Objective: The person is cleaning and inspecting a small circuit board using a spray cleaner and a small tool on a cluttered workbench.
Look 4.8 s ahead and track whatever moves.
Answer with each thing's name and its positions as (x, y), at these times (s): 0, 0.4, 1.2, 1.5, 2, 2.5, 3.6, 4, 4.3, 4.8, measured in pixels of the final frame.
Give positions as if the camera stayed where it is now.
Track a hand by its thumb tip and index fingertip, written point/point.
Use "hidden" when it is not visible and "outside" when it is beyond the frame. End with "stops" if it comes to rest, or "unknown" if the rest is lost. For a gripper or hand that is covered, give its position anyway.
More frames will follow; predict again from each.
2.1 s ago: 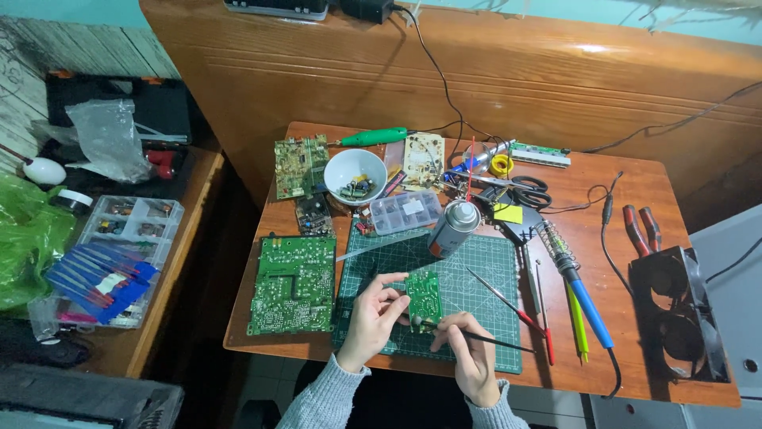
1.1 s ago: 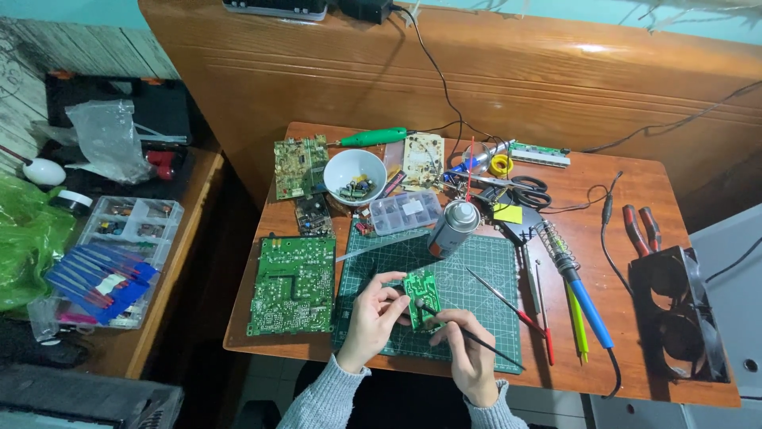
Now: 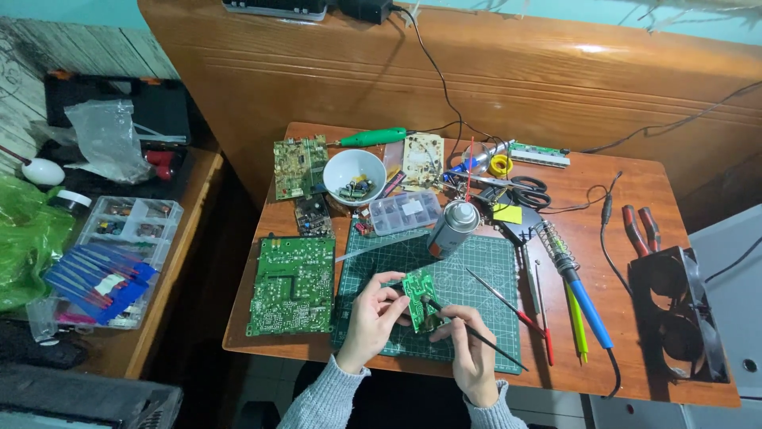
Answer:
right hand: (459, 318)/(443, 314) (458, 317)/(441, 314) (465, 318)/(448, 314) (467, 318)/(451, 315) (466, 319)/(449, 320) (471, 319)/(454, 325) (464, 317)/(449, 321) (468, 316)/(452, 322) (467, 316)/(453, 317) (476, 317)/(459, 328)

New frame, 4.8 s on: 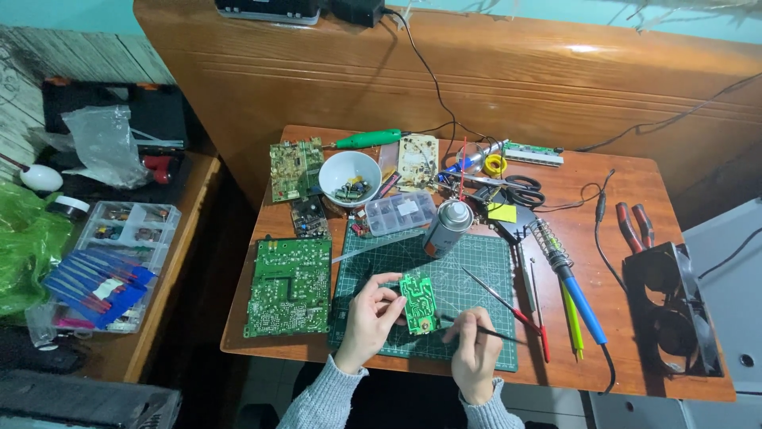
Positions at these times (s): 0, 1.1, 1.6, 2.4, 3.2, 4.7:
right hand: (471, 315)/(454, 326) (460, 320)/(440, 338) (470, 316)/(453, 328) (469, 316)/(452, 327) (460, 320)/(441, 325) (469, 315)/(449, 325)

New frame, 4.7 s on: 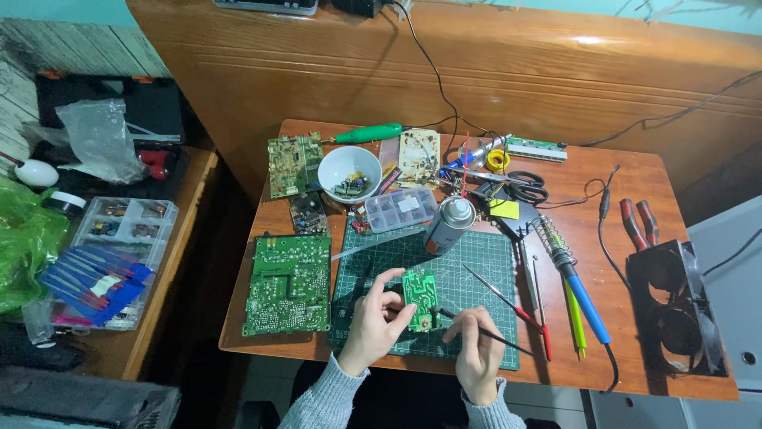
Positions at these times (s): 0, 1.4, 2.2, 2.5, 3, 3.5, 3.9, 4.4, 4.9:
left hand: (414, 306)/(404, 270) (415, 306)/(404, 270) (420, 323)/(404, 264) (423, 320)/(410, 278) (421, 312)/(412, 275) (425, 321)/(411, 277) stops
right hand: (471, 315)/(451, 324) (470, 311)/(454, 317) (453, 316)/(443, 313) (446, 316)/(437, 320) (453, 314)/(443, 315) (454, 313)/(442, 316) (451, 316)/(438, 314) (462, 315)/(446, 320) (464, 313)/(449, 318)

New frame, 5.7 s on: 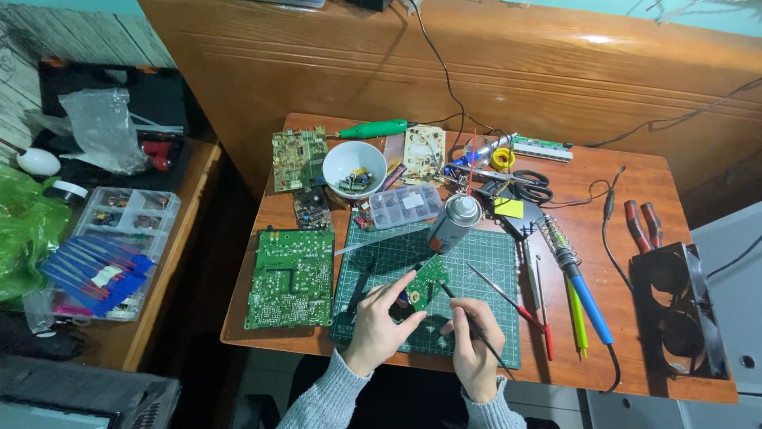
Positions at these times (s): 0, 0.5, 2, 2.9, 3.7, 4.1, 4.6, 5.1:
small green circuit board: (426, 282) (425, 282) (435, 294) (434, 297) (440, 299) (440, 299) (435, 291) (423, 294)
thin black brush: (476, 329) (465, 316) (466, 278) stops
left hand: (424, 314)/(412, 271) (423, 313)/(412, 271) (419, 313)/(415, 271) (415, 304)/(410, 261) (407, 304)/(409, 262) (408, 303)/(410, 263) (424, 318)/(430, 288) (429, 322)/(431, 302)
right hand: (460, 309)/(449, 304) (457, 305)/(459, 286) (452, 306)/(461, 284) (446, 312)/(466, 278) (456, 308)/(470, 285) (455, 309)/(468, 285) (458, 310)/(470, 287) (441, 317)/(446, 295)

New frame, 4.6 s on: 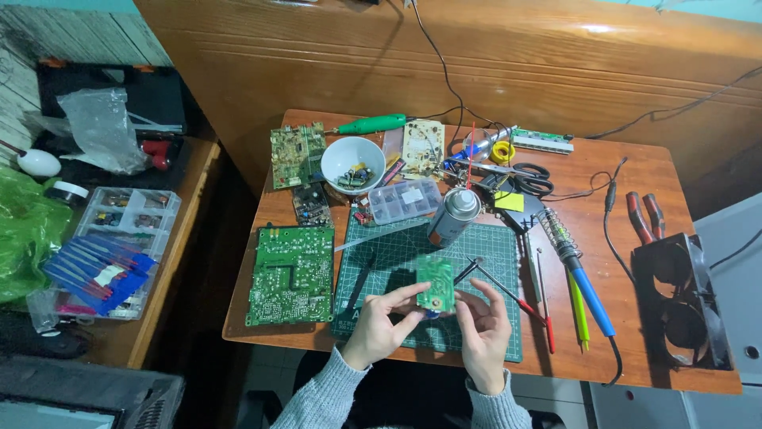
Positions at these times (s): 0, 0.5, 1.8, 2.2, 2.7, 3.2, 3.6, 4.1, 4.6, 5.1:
small green circuit board: (436, 286) (424, 288) (438, 282) (443, 281) (446, 282) (448, 283) (446, 283) (436, 294) (429, 308) (423, 306)
left hand: (425, 313)/(431, 283) (430, 316)/(431, 296) (429, 316)/(428, 314) (425, 310)/(421, 304) (423, 307)/(419, 305) (426, 309)/(422, 305) (430, 312)/(419, 309) (430, 319)/(436, 292) (422, 307)/(427, 297) (418, 305)/(420, 294)
right hand: (459, 304)/(471, 281) (442, 311)/(447, 289) (439, 317)/(450, 305) (438, 315)/(448, 306) (439, 316)/(449, 309) (438, 315)/(451, 310) (442, 314)/(450, 308) (449, 315)/(454, 307) (452, 309)/(448, 306) (456, 305)/(446, 288)

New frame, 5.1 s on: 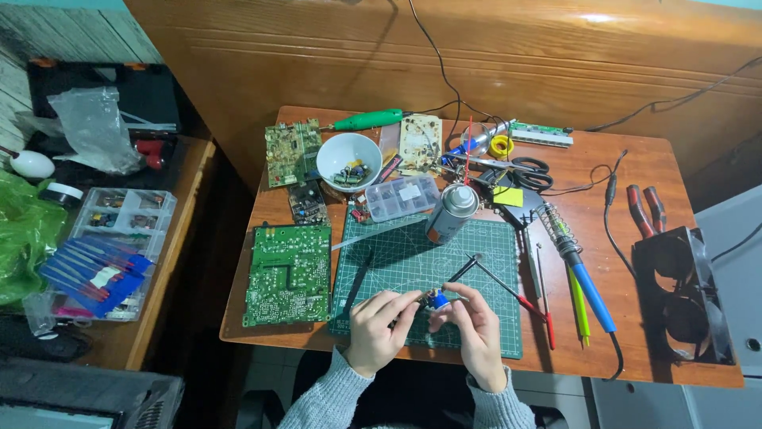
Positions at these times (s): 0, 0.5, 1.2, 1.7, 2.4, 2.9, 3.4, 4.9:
left hand: (416, 303)/(418, 292) (424, 310)/(429, 301) (421, 308)/(427, 297) (412, 300)/(415, 288) (417, 305)/(416, 293) (417, 309)/(429, 306) (437, 324)/(440, 306) (441, 335)/(422, 282)
right hand: (454, 303)/(444, 286) (448, 309)/(445, 297) (451, 309)/(447, 299) (443, 312)/(442, 294) (439, 309)/(437, 305) (458, 308)/(443, 294) (456, 311)/(452, 292) (455, 308)/(456, 296)

